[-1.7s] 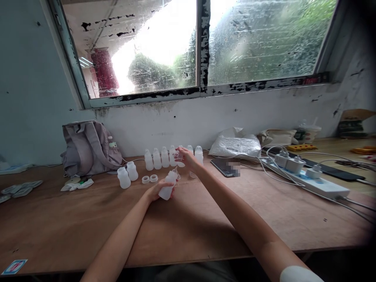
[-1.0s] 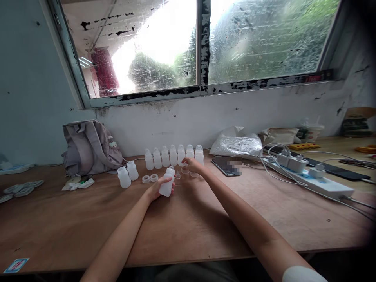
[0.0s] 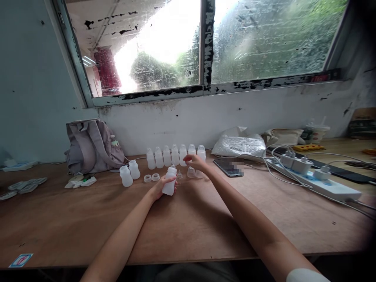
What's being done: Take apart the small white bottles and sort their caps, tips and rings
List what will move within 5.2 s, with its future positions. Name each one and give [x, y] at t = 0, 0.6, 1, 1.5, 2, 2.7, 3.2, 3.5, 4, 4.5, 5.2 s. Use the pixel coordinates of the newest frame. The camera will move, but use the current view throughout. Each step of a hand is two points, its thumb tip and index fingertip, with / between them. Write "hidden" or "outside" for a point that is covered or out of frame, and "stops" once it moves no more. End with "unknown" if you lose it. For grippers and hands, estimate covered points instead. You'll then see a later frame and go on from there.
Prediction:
small white bottle body: [169, 183] [174, 185] [170, 184] [164, 183] [165, 186] [168, 184] [172, 182] [171, 182] [144, 160] [142, 165] [142, 165]
white screw ring: [172, 170] [173, 170] [174, 170] [169, 168] [172, 173] [170, 166] [173, 162] [178, 157] [176, 161] [175, 163] [175, 164]
clear silicone tip: [173, 165] [172, 164] [172, 163] [171, 162] [175, 168] [172, 162] [175, 159] [181, 155] [179, 159] stops
left hand: [175, 177]/[177, 175] [180, 180]/[180, 179] [173, 177]/[179, 177] [168, 176]/[173, 175] [167, 172]/[174, 180] [170, 177]/[174, 171] [174, 180]/[174, 167] [173, 177]/[172, 173] [146, 155]/[143, 152] [143, 159]/[138, 159] [178, 168]/[175, 160]
right hand: [185, 164]/[184, 162] [168, 168]/[167, 164] [169, 167]/[163, 163] [174, 160]/[174, 164] [176, 168]/[172, 164] [174, 165]/[173, 163] [176, 158]/[177, 157] [181, 154]/[182, 154] [179, 157]/[180, 156] [177, 159]/[179, 158] [178, 162]/[179, 158]

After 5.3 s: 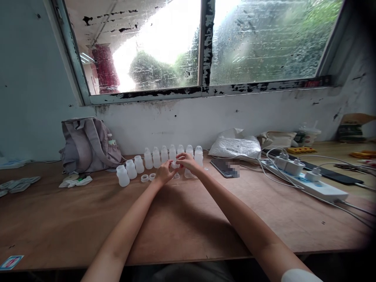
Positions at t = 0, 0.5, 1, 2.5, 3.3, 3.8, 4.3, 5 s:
white screw ring: [175, 165] [173, 171] [174, 171] [161, 177] hidden hidden hidden hidden
clear silicone tip: [176, 162] [174, 169] [177, 167] [179, 172] [178, 176] stops
left hand: [180, 170]/[175, 162] [177, 177]/[176, 169] [177, 172]/[178, 167] [165, 179]/[163, 174] [164, 178]/[165, 174] [164, 178]/[165, 175] [163, 177]/[164, 175] [167, 178]/[166, 176]
right hand: [176, 163]/[176, 159] [174, 171]/[171, 167] [179, 166]/[176, 161] [183, 169]/[181, 169] [183, 170]/[180, 171] [182, 170]/[179, 171] [183, 172]/[179, 173] [178, 177]/[177, 174]

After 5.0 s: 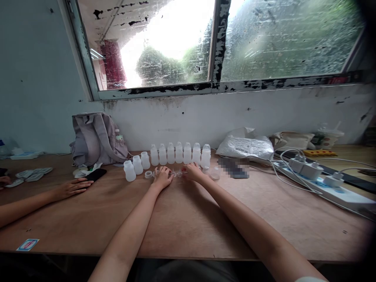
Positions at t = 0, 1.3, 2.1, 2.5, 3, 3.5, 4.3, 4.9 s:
small white bottle body: [154, 157] [155, 158] [174, 173] [177, 179] [184, 179] [180, 187] [185, 192] [189, 202]
clear bottle cap: [154, 147] [154, 148] [174, 166] [178, 164] [185, 162] [205, 172] hidden hidden
white screw ring: hidden hidden hidden hidden [185, 166] [182, 171] [188, 177] [194, 184]
clear silicone tip: hidden hidden hidden hidden hidden [182, 166] [189, 171] hidden
left hand: [173, 175]/[172, 173] [156, 151]/[154, 146] [180, 174]/[172, 160] [185, 182]/[180, 175] [190, 180]/[189, 180] [188, 185]/[188, 186] [196, 195]/[193, 190] [194, 206]/[197, 202]
right hand: [184, 174]/[183, 172] [180, 164]/[181, 163] [172, 159]/[169, 167] [174, 159]/[172, 165] [182, 155]/[182, 161] [200, 155]/[200, 159] [192, 170]/[188, 167] [188, 178]/[185, 178]

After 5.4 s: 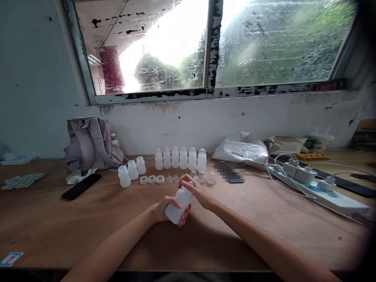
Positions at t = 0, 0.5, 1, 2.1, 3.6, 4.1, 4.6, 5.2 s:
small white bottle body: [177, 208] [161, 203] [158, 200] [165, 184] [150, 162] stops
white screw ring: [186, 192] [176, 192] [174, 190] [184, 178] [181, 192] [180, 192] [179, 193] [159, 188]
clear silicone tip: hidden [181, 190] [180, 187] [188, 177] [183, 188] [183, 189] [182, 191] [161, 186]
left hand: [179, 206]/[188, 210] [164, 205]/[171, 206] [162, 200]/[167, 204] [166, 180]/[171, 184] [149, 156]/[150, 156] [149, 158]/[150, 158] [162, 191]/[166, 187] [159, 195]/[160, 184]
right hand: [183, 181]/[182, 184] [178, 191]/[177, 191] [183, 182]/[185, 190] [191, 177]/[190, 176] [185, 188]/[182, 187] [184, 189]/[180, 187] [180, 192]/[180, 188] [158, 190]/[161, 188]

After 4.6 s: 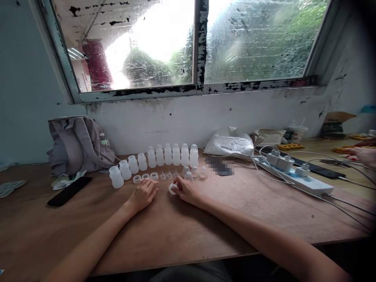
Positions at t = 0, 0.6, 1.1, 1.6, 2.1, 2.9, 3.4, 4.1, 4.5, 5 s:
small white bottle body: [152, 159] [152, 159] [152, 159] [152, 159] [152, 159] [152, 159] [151, 159] [164, 188] [164, 192] [147, 199]
clear bottle cap: [150, 149] [150, 149] [150, 149] [150, 149] [150, 149] [150, 149] [151, 149] [177, 184] [179, 186] [198, 173]
white screw ring: [173, 189] [153, 185] [151, 188] [142, 187] [136, 185] hidden hidden [135, 187] stops
white screw ring: hidden hidden hidden hidden hidden hidden hidden [171, 184] [173, 186] [156, 188]
clear silicone tip: [175, 186] [155, 184] [158, 183] [160, 181] [163, 180] stops
left hand: [156, 189]/[159, 184] [152, 193]/[153, 182] [155, 192]/[154, 184] [147, 190]/[142, 185] [142, 186]/[132, 182] [146, 182]/[144, 179] [145, 182]/[145, 177] [161, 195]/[160, 181] [162, 196]/[162, 183] [142, 196]/[144, 185]
right hand: [173, 188]/[173, 184] [152, 188]/[154, 185] [154, 183]/[155, 183] [163, 182]/[158, 179] [164, 181]/[163, 177] [161, 171]/[160, 164] [149, 155]/[150, 147] [175, 182]/[175, 181] [180, 182]/[179, 182] [205, 171]/[204, 170]

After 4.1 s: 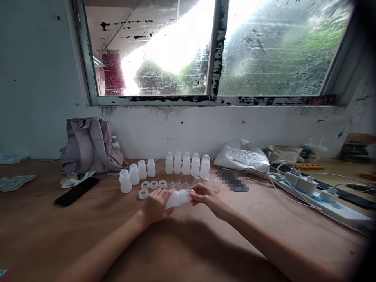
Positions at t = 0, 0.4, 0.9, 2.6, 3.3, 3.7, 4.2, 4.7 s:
small white bottle body: [175, 199] [177, 201] [158, 204] [178, 195] [177, 201] [177, 201] [181, 202] [185, 195]
clear bottle cap: [190, 196] [194, 197] [216, 179] stops
white screw ring: [185, 196] [189, 198] [169, 198] [189, 189] [188, 184] [187, 184] [190, 180] [194, 175]
clear silicone tip: hidden hidden [175, 194] hidden [191, 179] [191, 178] [192, 174] [196, 171]
left hand: [173, 206]/[173, 191] [177, 207]/[177, 193] [154, 205]/[157, 194] [178, 189]/[184, 201] [177, 190]/[188, 199] [175, 185]/[190, 197] [177, 186]/[192, 199] [190, 202]/[184, 190]
right hand: [191, 194]/[190, 193] [198, 195]/[195, 194] [221, 185]/[220, 183] [190, 195]/[184, 183] [198, 174]/[195, 176] [196, 173]/[194, 177] [197, 168]/[195, 172] [198, 169]/[196, 172]

